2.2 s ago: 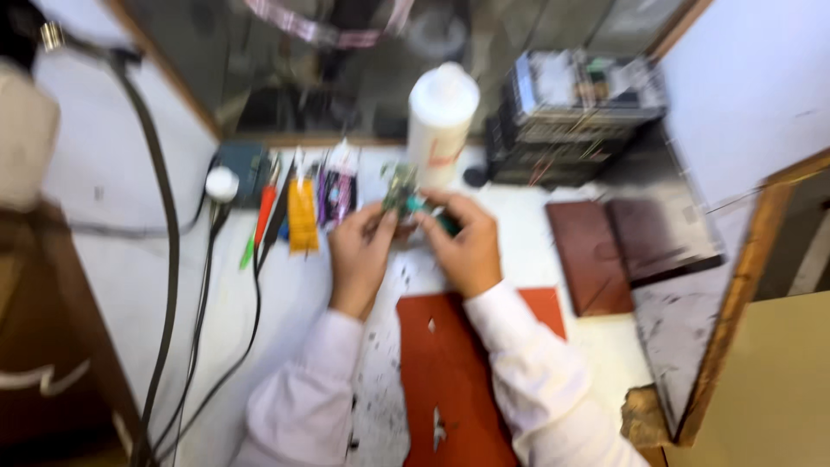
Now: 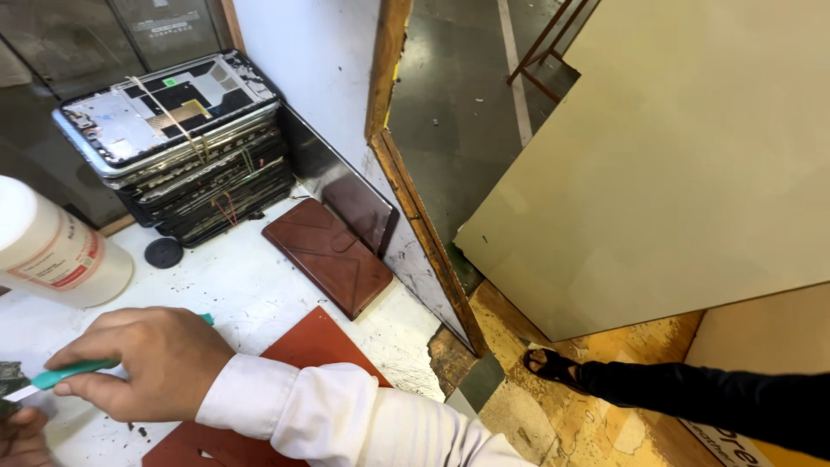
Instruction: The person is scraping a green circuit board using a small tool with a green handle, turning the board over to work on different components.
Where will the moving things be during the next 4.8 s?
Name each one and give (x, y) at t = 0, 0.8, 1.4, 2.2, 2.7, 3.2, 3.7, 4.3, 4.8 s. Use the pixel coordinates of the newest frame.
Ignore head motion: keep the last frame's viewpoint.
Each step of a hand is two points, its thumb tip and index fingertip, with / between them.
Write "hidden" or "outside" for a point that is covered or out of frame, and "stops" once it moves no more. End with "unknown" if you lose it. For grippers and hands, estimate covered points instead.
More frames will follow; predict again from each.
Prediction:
small green-handled blade tool: (104, 362) (66, 377) (85, 344) (60, 400) (24, 417) (26, 416) (32, 408) (53, 391) (62, 391)
right hand: (76, 388)/(68, 373) (23, 406)/(10, 380) (89, 369)/(86, 347) (38, 419)/(33, 396) outside outside (1, 434)/outside (6, 426)/outside (10, 427)/(2, 410)

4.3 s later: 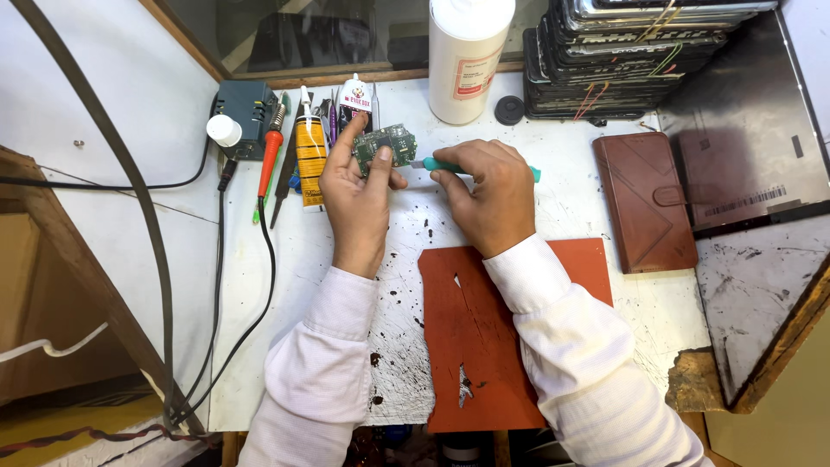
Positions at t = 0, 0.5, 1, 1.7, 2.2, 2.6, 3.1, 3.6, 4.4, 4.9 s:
green circuit board: (384, 147) (384, 150) (386, 148) (379, 150) (383, 161) (371, 173) (376, 161) (374, 145) (385, 156) (393, 162)
small green-handled blade tool: (469, 169) (469, 173) (468, 171) (466, 162) (462, 162) (463, 162) (461, 166) (457, 174) (465, 178) (475, 186)
left hand: (390, 147)/(365, 109) (391, 148)/(359, 110) (392, 148)/(362, 110) (384, 150)/(365, 132) (387, 168)/(366, 131) (389, 152)/(365, 140) (386, 160)/(366, 139) (382, 145)/(359, 121) (390, 148)/(358, 113) (405, 160)/(387, 120)
right hand: (435, 172)/(440, 159) (434, 175)/(436, 160) (435, 174)/(440, 161) (443, 161)/(452, 144) (441, 160)/(447, 143) (439, 162)/(447, 145) (440, 164)/(446, 147) (432, 174)/(439, 158) (431, 183)/(434, 168) (448, 189)/(446, 169)

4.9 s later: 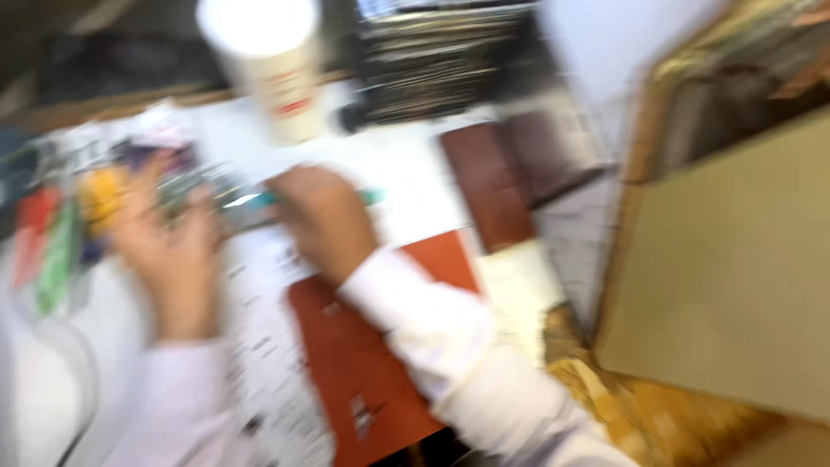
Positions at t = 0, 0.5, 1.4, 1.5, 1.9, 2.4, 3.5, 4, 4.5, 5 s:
green circuit board: (197, 192) (215, 192) (182, 192) (183, 193) (188, 195) (185, 193) (193, 192) (212, 210) (198, 208) (206, 196)
small green-handled blade tool: (305, 197) (315, 192) (292, 205) (291, 206) (296, 204) (288, 203) (282, 183) (279, 187) (276, 186) (293, 200)
left hand: (211, 186)/(173, 144) (225, 201)/(182, 166) (184, 185)/(137, 166) (184, 185)/(135, 163) (188, 187)/(142, 161) (192, 190)/(145, 167) (201, 195)/(168, 174) (217, 209)/(205, 181) (211, 206)/(201, 202) (223, 200)/(181, 178)
right hand: (274, 208)/(265, 187) (286, 213)/(278, 196) (255, 214)/(247, 198) (256, 216)/(248, 199) (259, 213)/(251, 197) (255, 210)/(253, 194) (269, 183)/(265, 165) (257, 199)/(250, 181) (253, 196)/(247, 181) (257, 199)/(259, 179)

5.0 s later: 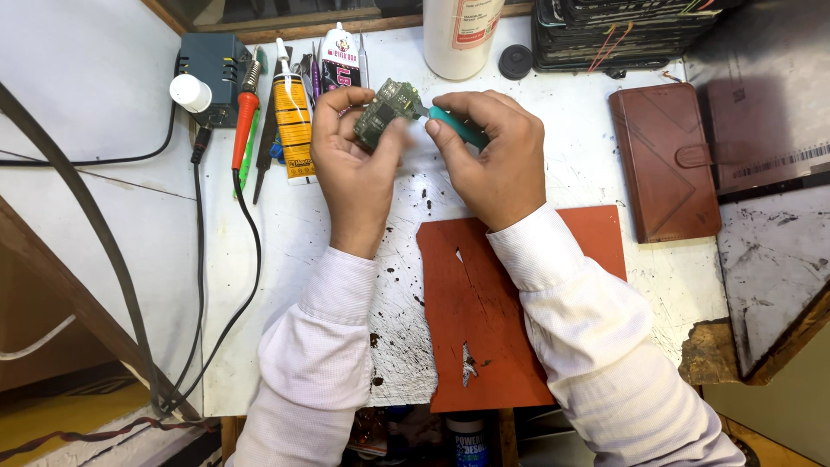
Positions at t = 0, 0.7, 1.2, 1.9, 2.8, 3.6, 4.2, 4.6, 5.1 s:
green circuit board: (386, 112) (377, 107) (376, 107) (377, 109) (394, 117) (369, 96) (342, 93) (309, 93) (323, 97)
small green-handled blade tool: (466, 131) (464, 142) (466, 143) (464, 145) (495, 104) (453, 167) (470, 147) (452, 146) (454, 139)
left hand: (399, 119)/(370, 90) (379, 107)/(375, 106) (378, 105)/(375, 111) (380, 103)/(376, 110) (399, 115)/(395, 114) (359, 101)/(357, 68) (334, 98)/(336, 71) (295, 97)/(295, 69) (310, 98)/(310, 75)
right hand: (433, 123)/(440, 103) (424, 140)/(429, 123) (423, 144)/(427, 124) (422, 145)/(426, 125) (472, 90)/(481, 77) (448, 107)/(433, 118) (470, 93)/(454, 105) (459, 89)/(436, 109) (473, 75)/(441, 91)

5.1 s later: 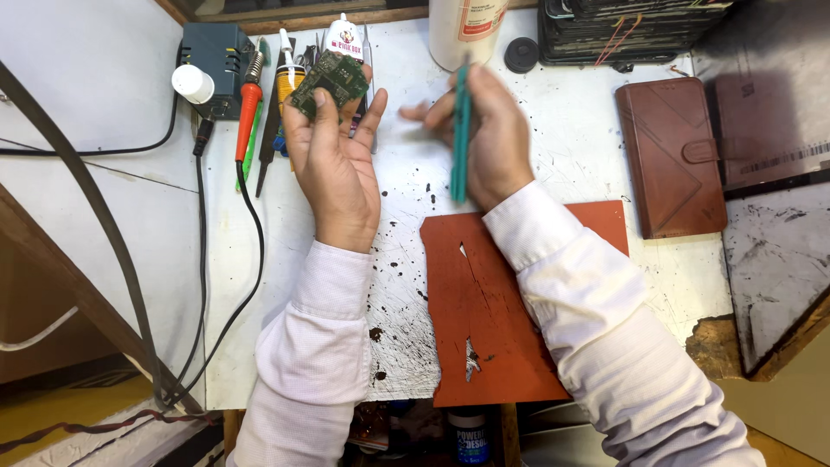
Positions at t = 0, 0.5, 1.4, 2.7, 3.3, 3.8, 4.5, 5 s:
green circuit board: (329, 86) (386, 97) (407, 104) (403, 110) (398, 102) (406, 104) (412, 114) (398, 100)
small green-handled blade tool: (462, 132) (503, 101) (491, 110) (489, 113) (489, 113) (488, 112) (483, 116) hidden
left hand: (317, 86)/(317, 63) (379, 89)/(381, 91) (405, 98)/(404, 97) (407, 101)/(399, 84) (412, 108)/(405, 98) (415, 107)/(410, 105) (423, 111)/(418, 103) (401, 102)/(394, 73)
right hand: (483, 66)/(450, 83) (478, 82)/(470, 86) (459, 96)/(452, 98) (447, 118)/(454, 110) (443, 113)/(453, 107) (446, 107)/(457, 98) (441, 111)/(449, 111) (450, 103)/(457, 108)

